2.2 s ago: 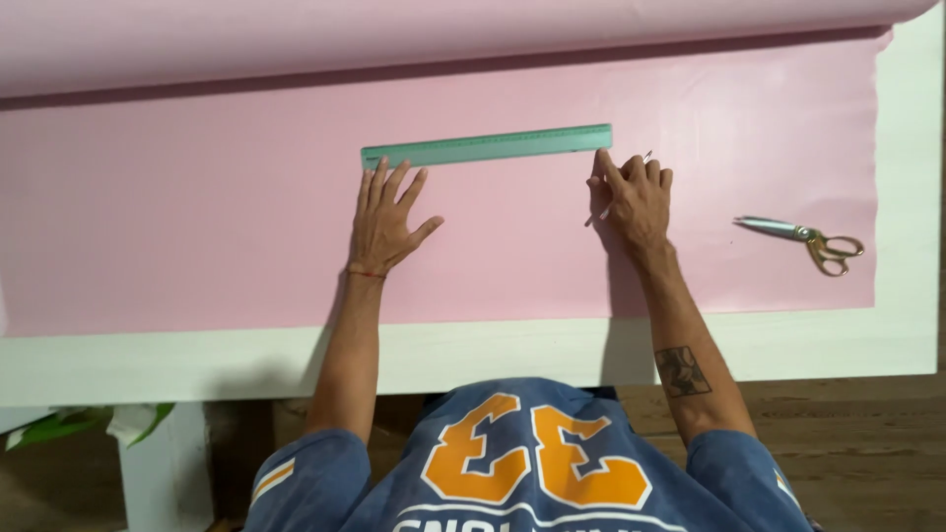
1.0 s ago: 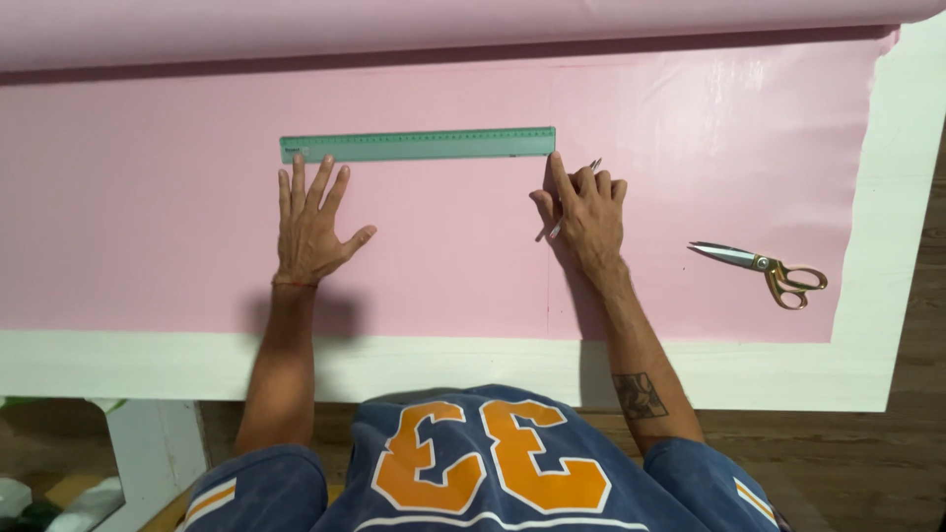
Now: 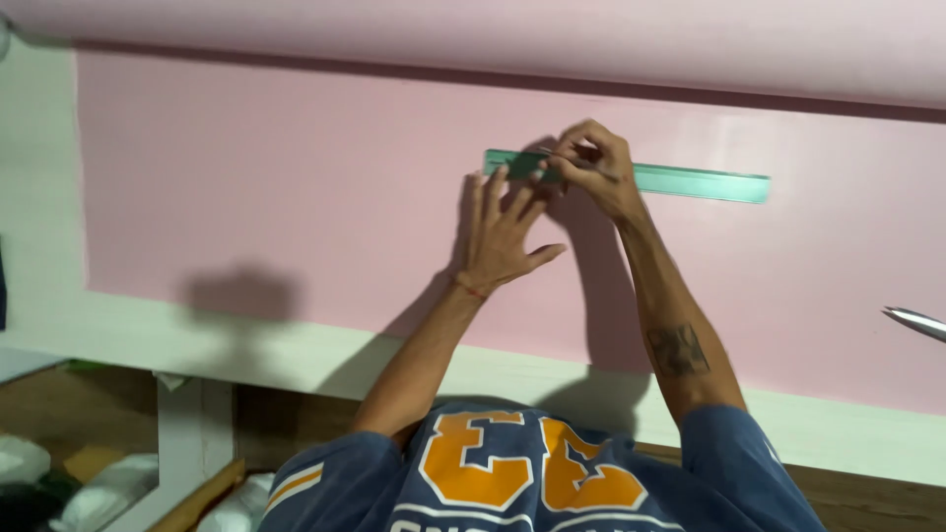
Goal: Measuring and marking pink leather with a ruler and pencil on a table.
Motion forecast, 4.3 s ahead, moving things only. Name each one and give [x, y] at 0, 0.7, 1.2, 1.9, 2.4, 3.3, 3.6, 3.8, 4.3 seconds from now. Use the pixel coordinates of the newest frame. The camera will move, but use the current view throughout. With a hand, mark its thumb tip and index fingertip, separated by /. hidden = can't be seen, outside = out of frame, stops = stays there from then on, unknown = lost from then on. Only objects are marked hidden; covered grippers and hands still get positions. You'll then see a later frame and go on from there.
white pencil with red end: [582, 166] [547, 159] [542, 153] [640, 185] [628, 190] [624, 195] [588, 161] [554, 146] [548, 160]
right hand: [553, 157]/[560, 148] [503, 163]/[519, 160] [508, 159]/[523, 153] [582, 197]/[602, 158] [575, 193]/[590, 165] [586, 193]/[592, 164] [560, 147]/[558, 140] [515, 165]/[524, 153] [507, 168]/[524, 161]

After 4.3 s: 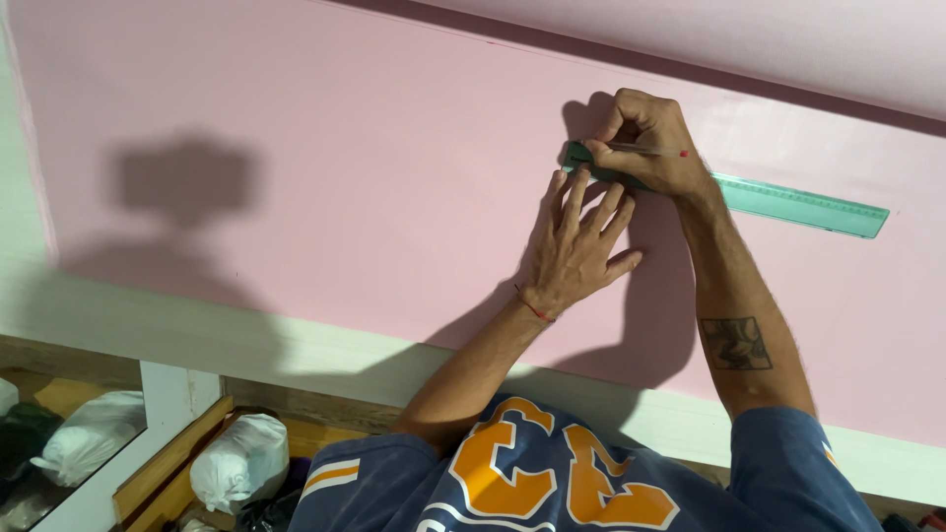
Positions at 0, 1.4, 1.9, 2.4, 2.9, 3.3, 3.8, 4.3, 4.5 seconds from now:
green plastic ruler: [723, 191] [723, 195] [600, 247] [568, 201] [571, 196] [566, 193] [566, 186] stops
white pencil with red end: [640, 149] [636, 147] [813, 286] [748, 373] [765, 368] [769, 368] [774, 373] [764, 316] [695, 206]
left hand: [644, 254]/[628, 197] [640, 252]/[633, 201] [546, 257]/[526, 208] [566, 224]/[580, 114] [564, 240]/[581, 130] [559, 234]/[575, 128] [561, 231]/[576, 123] stops
right hand: [585, 152]/[610, 147] [581, 144]/[597, 138] [782, 246]/[759, 225] [736, 341]/[720, 322] [753, 337]/[740, 318] [754, 335]/[742, 315] [761, 340]/[751, 319] [750, 282]/[753, 275] [680, 186]/[694, 182]

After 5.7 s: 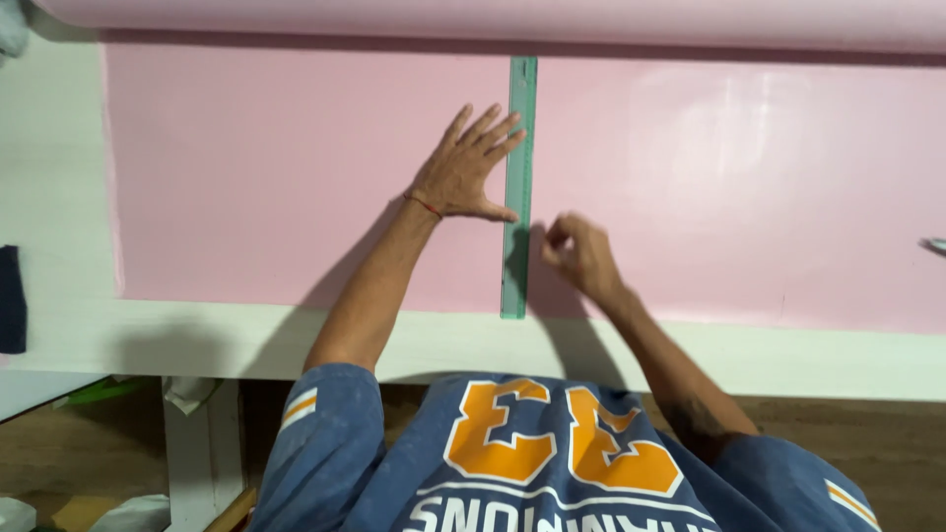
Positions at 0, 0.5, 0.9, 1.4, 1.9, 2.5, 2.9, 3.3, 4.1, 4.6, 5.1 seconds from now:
green plastic ruler: [519, 188] [508, 191] [445, 195] [454, 202] [462, 178] [467, 176] [470, 175] [470, 170] [505, 181] [495, 181] [493, 187]
white pencil with red end: [566, 244] [643, 363] [597, 319] [602, 242] [614, 224] [617, 224] [620, 223] [617, 222] [414, 153] [416, 157] [422, 162]
left hand: [520, 224]/[524, 126] [508, 229]/[498, 135] [424, 232]/[390, 194] [425, 260]/[397, 216] [428, 240]/[401, 191] [431, 239]/[402, 191] [434, 237]/[404, 188] [431, 238]/[403, 184] [463, 257]/[440, 204] [455, 256]/[436, 209] [455, 255]/[436, 213]
right hand: [540, 256]/[546, 252] [627, 335]/[623, 322] [565, 309]/[560, 286] [583, 234]/[569, 214] [579, 214]/[589, 189] [579, 216]/[594, 189] [581, 214]/[597, 186] [579, 213]/[596, 184] [377, 165]/[390, 152] [381, 163]/[394, 157] [385, 165]/[398, 162]

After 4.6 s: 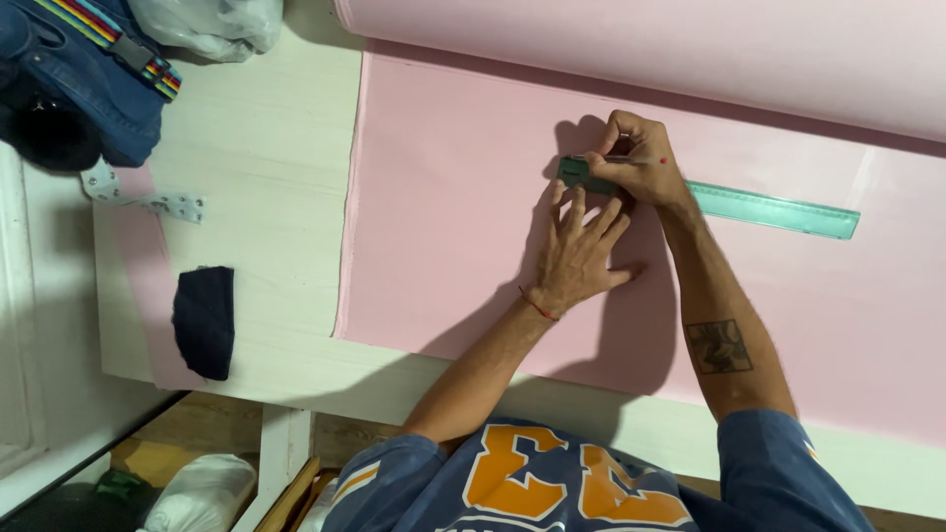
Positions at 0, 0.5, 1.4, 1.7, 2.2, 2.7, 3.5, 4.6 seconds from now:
white pencil with red end: [630, 160] [634, 166] [719, 190] [736, 206] [727, 210] [724, 210] [727, 210] [741, 218]
left hand: [632, 269]/[627, 218] [635, 269]/[627, 222] [653, 264]/[640, 205] [656, 258]/[638, 201] [656, 256]/[634, 203] stops
right hand: [585, 159]/[602, 156] [589, 162]/[605, 161] [662, 185]/[674, 162] [670, 209]/[692, 178] [664, 209]/[681, 183] [663, 211]/[681, 180] [667, 211]/[683, 181] [728, 198]/[707, 163]

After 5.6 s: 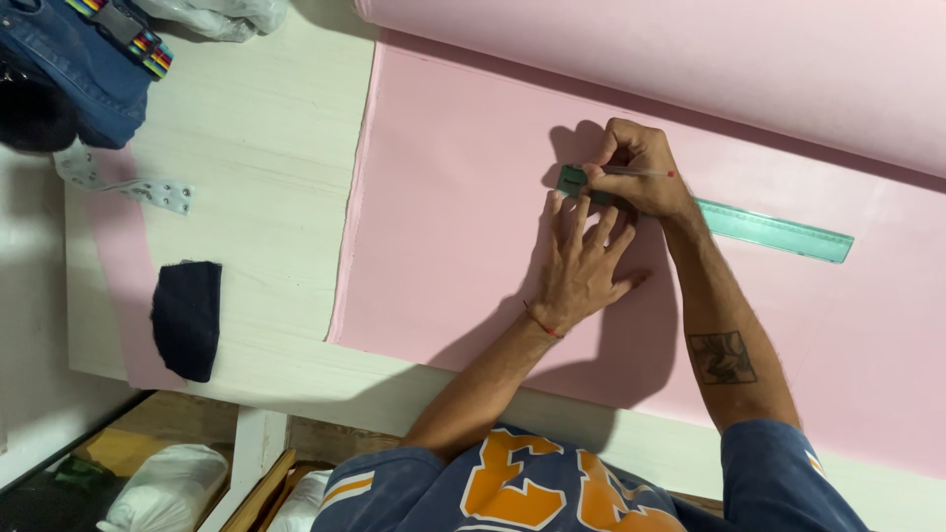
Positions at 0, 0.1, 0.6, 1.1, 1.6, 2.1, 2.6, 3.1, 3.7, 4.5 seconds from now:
green plastic ruler: [705, 214] [706, 214] [705, 219] [710, 231] [756, 360] [574, 412] [629, 423] [621, 407] [635, 421] [618, 421]
white pencil with red end: [633, 171] [634, 169] [633, 174] [636, 172] [723, 231] [683, 395] [644, 415] [644, 409] [654, 407] [630, 202]
left hand: [651, 270]/[630, 227] [652, 270]/[629, 227] [653, 272]/[630, 225] [654, 274]/[630, 229] [631, 289]/[613, 244] [472, 244]/[425, 203] [526, 250]/[537, 161] [525, 252]/[536, 164] [524, 261]/[539, 159] [535, 262]/[551, 168]
right hand: [577, 171]/[594, 168] [578, 170]/[594, 167] [578, 170]/[594, 167] [578, 170]/[595, 166] [700, 209]/[678, 197] [673, 382]/[650, 377] [634, 390]/[618, 384] [638, 386]/[622, 378] [647, 380]/[632, 369] [618, 183]/[626, 179]

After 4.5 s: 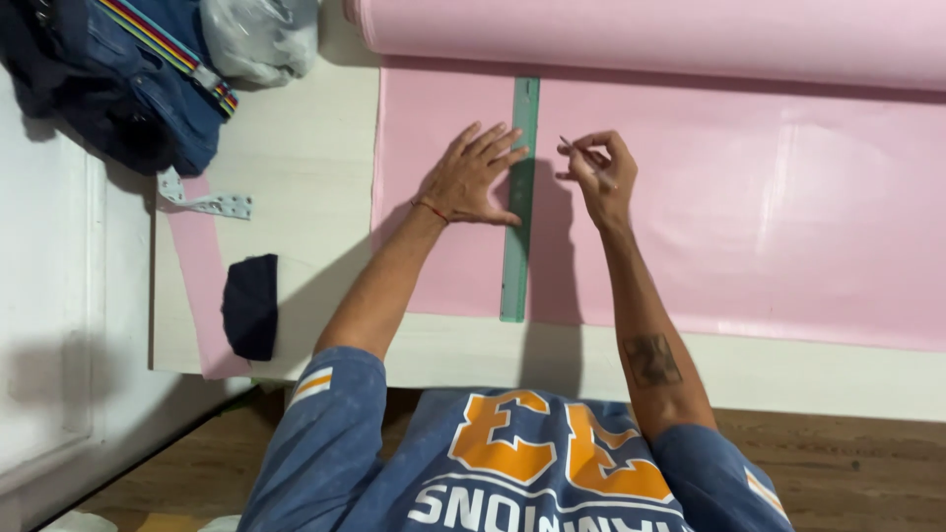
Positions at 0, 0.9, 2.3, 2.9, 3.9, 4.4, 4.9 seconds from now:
green plastic ruler: [520, 199] [489, 179] [411, 256] [344, 230] stops
white pencil with red end: [588, 163] [567, 132] [590, 344] [547, 332] [460, 269] [340, 251] [339, 225]
left hand: [521, 227]/[522, 151] [520, 233]/[520, 158] [411, 254]/[411, 178] [456, 243]/[457, 195] [458, 298]/[455, 287] [353, 276]/[341, 266] [343, 250]/[334, 251]
right hand: [574, 148]/[581, 145] [544, 129]/[549, 124] [588, 342]/[594, 331] [551, 340]/[545, 330] [638, 372]/[640, 367] [578, 370]/[583, 358] [564, 389]/[567, 375]

